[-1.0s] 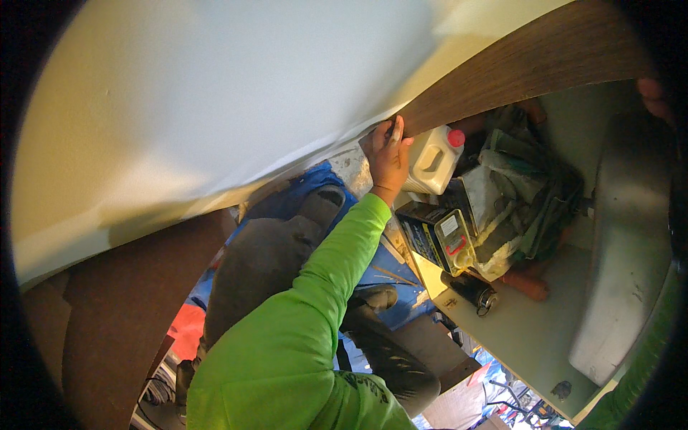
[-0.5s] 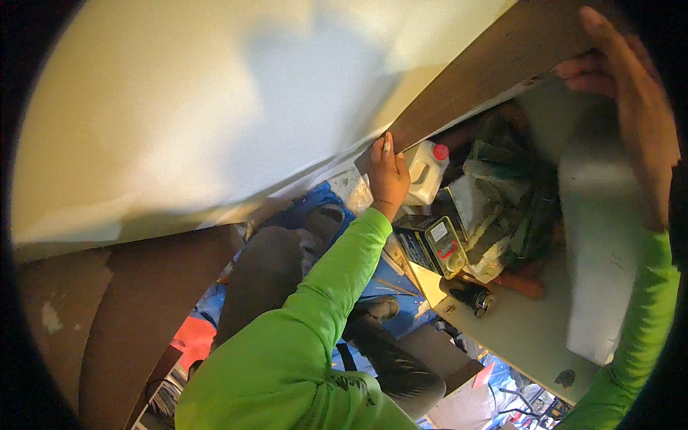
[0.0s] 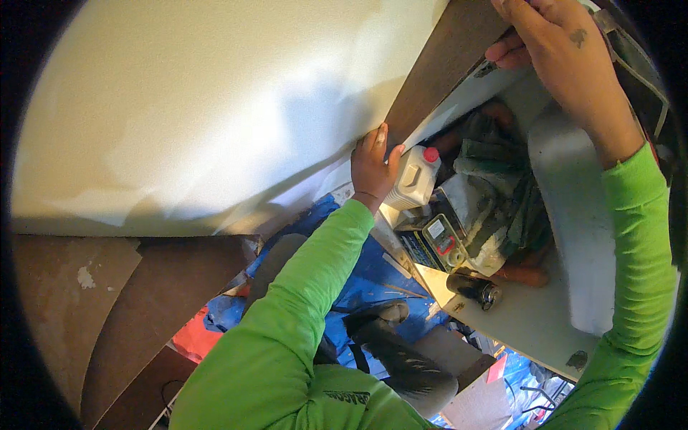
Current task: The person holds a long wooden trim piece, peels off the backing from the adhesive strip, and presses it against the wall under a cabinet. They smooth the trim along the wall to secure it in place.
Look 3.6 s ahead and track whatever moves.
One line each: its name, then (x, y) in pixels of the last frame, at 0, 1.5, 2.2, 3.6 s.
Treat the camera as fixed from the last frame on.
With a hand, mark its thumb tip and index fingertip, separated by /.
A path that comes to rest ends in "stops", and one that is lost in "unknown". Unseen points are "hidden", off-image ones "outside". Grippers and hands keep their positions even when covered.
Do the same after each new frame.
long dark wood-grain trim strip: (446, 54) (437, 76) (449, 60) (481, 24)
left hand: (402, 148)/(385, 125) (415, 174)/(390, 144) (419, 146)/(401, 112) (433, 122)/(425, 88)
right hand: outside/(497, 3) (518, 31)/(530, 25) outside/(498, 12) outside/(511, 18)

